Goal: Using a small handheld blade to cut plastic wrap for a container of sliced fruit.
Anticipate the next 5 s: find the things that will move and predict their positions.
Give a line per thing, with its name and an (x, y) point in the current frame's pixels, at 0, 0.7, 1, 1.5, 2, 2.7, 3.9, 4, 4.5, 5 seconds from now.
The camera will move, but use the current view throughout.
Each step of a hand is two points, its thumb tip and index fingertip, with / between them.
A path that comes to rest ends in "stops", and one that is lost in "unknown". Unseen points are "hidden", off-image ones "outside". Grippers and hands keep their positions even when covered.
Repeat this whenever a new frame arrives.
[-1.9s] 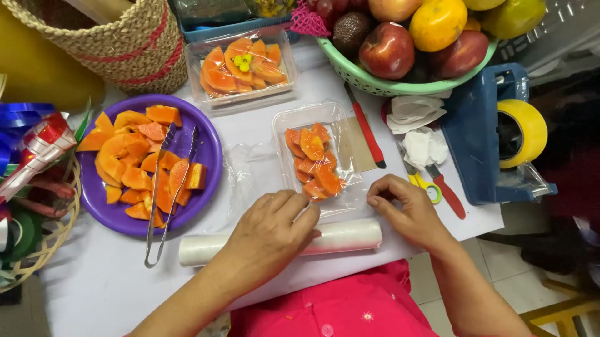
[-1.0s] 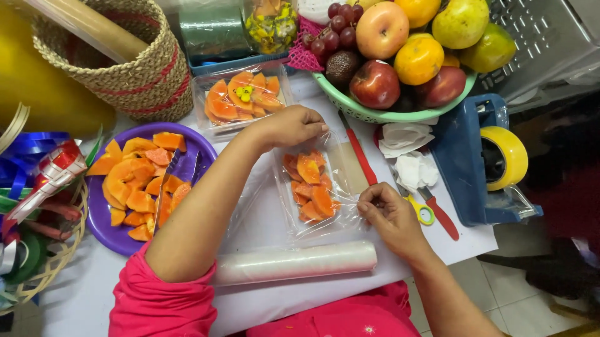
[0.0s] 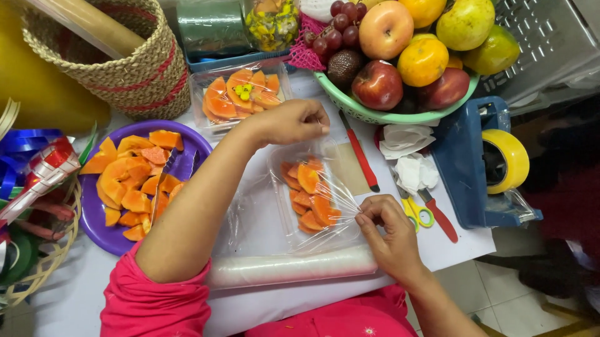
left hand: (326, 131)/(324, 129) (338, 128)/(331, 131) (341, 132)/(337, 132) (342, 135)/(334, 137) (340, 142)/(336, 140) (328, 118)/(331, 126) (267, 292)/(264, 264) (248, 282)/(264, 265) (240, 255)/(227, 237) (242, 221)/(239, 189)
right hand: (360, 217)/(365, 221) (366, 221)/(370, 226) (366, 223)/(373, 227) (360, 225)/(367, 217) (381, 193)/(375, 188) (331, 147)/(323, 135) (335, 149)/(329, 148) stops

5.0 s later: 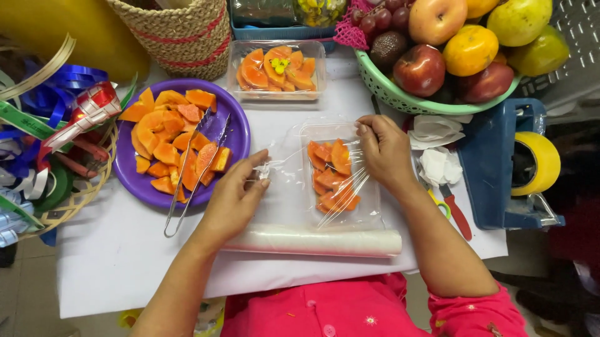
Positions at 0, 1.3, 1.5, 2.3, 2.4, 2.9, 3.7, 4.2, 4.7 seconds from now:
left hand: (267, 184)/(268, 152) (225, 167)/(238, 120) (220, 171)/(236, 122) (268, 198)/(262, 144) (269, 200)/(254, 143) (268, 210)/(243, 160) (295, 120)/(302, 108) (284, 117)/(285, 123) (289, 132)/(290, 129)
right hand: (364, 127)/(357, 126) (367, 126)/(362, 123) (368, 126)/(362, 124) (378, 121)/(365, 120) (379, 122)/(366, 120) (378, 119)/(374, 112) (379, 118)/(374, 112) (384, 121)/(377, 114) (366, 130)/(361, 123)

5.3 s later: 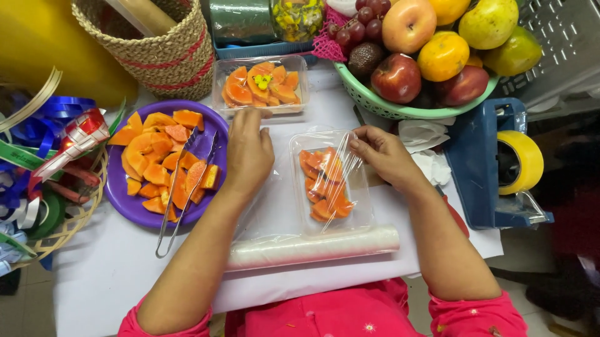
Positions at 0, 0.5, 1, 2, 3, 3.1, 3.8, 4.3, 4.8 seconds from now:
left hand: (264, 132)/(269, 116) (293, 137)/(298, 136) (289, 152)/(295, 143) (275, 152)/(272, 132) (323, 172)/(318, 132) (339, 158)/(334, 119) (345, 152)/(346, 126) (345, 151)/(346, 125) (345, 147)/(348, 128)
right hand: (350, 141)/(346, 136) (350, 141)/(346, 134) (350, 140)/(348, 136) (344, 131)/(339, 129) (354, 141)/(352, 131) (354, 140)/(352, 131) (379, 199)/(383, 179) (372, 250)/(371, 221) (381, 254)/(384, 209)

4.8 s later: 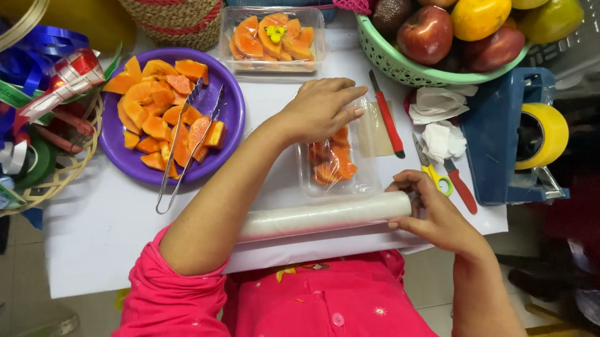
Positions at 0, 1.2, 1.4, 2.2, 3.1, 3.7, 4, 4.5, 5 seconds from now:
left hand: (363, 109)/(366, 90) (363, 112)/(365, 87) (363, 115)/(365, 87) (367, 96)/(364, 81) (294, 203)/(287, 171) (248, 214)/(248, 179) (248, 207)/(242, 177) (321, 197)/(313, 143) (325, 200)/(323, 148)
right hand: (390, 224)/(397, 179) (388, 237)/(381, 202) (391, 234)/(381, 201) (397, 160)/(394, 143) (394, 174)/(394, 151) (391, 203)/(395, 180) (386, 209)/(390, 185) (382, 193)/(387, 179) (379, 219)/(375, 199)

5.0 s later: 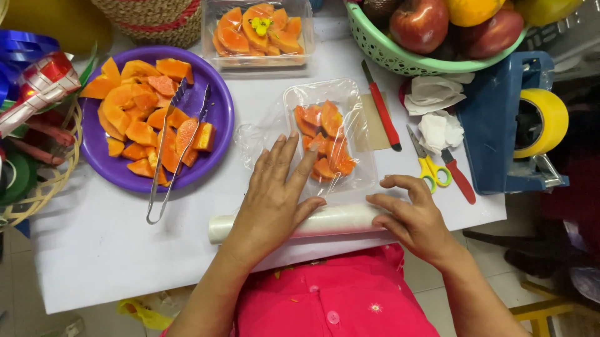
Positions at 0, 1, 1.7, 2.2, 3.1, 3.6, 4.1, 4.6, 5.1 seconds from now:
slim red craft knife: (382, 108) (382, 108) (381, 108) (404, 162) (400, 195) (391, 207) (362, 211) stops
left hand: (321, 202)/(316, 149) (323, 200)/(311, 147) (323, 198)/(311, 148) (322, 198)/(308, 148) (320, 197)/(302, 144) stops
right hand: (376, 218)/(372, 198) (438, 179)/(435, 169) (404, 139)/(395, 110) (426, 180)/(407, 166) (396, 222)/(387, 193) (410, 218)/(393, 199) (400, 209)/(373, 207) stops

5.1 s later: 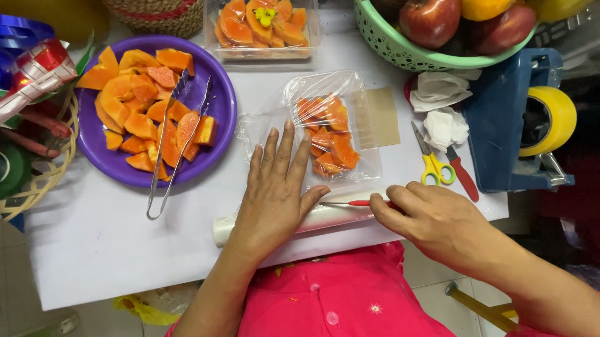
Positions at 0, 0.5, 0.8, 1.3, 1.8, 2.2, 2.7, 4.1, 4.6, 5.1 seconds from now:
slim red craft knife: (366, 203) (395, 198) (419, 193) (414, 197) (396, 210) (373, 204) (397, 193) (353, 196) (339, 205) (338, 204)
left hand: (326, 190)/(307, 136) (326, 189)/(307, 138) (326, 189)/(307, 136) (326, 188)/(307, 134) (326, 186)/(306, 134) (327, 187)/(307, 135) (326, 187)/(306, 135) (281, 193)/(267, 137) (297, 233)/(295, 191) (295, 241)/(309, 183)
right hand: (403, 205)/(376, 201) (448, 202)/(413, 197) (481, 202)/(436, 189) (408, 230)/(409, 193) (401, 226)/(397, 199) (392, 204)/(386, 195) (428, 194)/(419, 195) (367, 200)/(360, 184) (362, 204)/(352, 200) (361, 205)/(351, 197)

